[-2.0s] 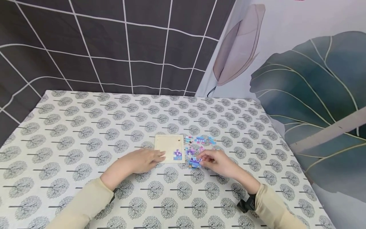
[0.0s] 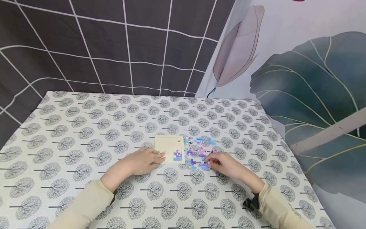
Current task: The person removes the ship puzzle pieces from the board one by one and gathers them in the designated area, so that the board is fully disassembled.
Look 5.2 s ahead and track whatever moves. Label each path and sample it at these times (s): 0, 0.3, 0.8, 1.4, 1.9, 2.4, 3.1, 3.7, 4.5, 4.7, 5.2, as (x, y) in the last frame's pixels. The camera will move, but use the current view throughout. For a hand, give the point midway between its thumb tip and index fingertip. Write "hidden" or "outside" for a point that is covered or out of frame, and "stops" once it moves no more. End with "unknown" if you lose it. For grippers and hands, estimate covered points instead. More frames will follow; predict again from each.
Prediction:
right hand: (209, 166) (209, 166) (209, 166) (211, 167) (209, 160) (202, 156) (187, 158) (180, 158) stops

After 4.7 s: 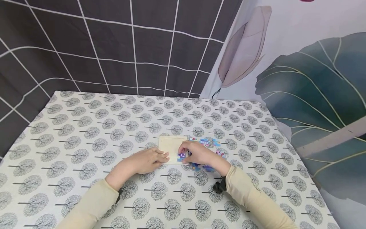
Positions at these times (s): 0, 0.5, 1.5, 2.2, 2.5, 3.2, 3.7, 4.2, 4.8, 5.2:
purple, white and light blue corner puzzle piece: (181, 156) (181, 156) (181, 157) (181, 157) (181, 157) (181, 157) (184, 158) (188, 159) (193, 160) (198, 161)
right hand: (183, 159) (182, 159) (183, 160) (182, 159) (182, 160) (182, 159) (185, 159) (189, 159) (194, 160) (200, 160)

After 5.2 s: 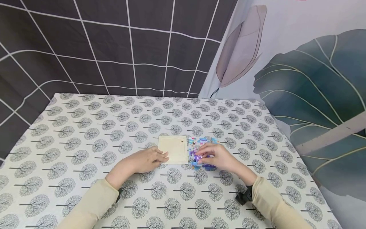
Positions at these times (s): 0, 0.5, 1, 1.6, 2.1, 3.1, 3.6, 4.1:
purple, white and light blue corner puzzle piece: (197, 160) (204, 159) (209, 160) (217, 163) (221, 166) stops
right hand: (200, 159) (207, 159) (212, 160) (220, 163) (223, 167) stops

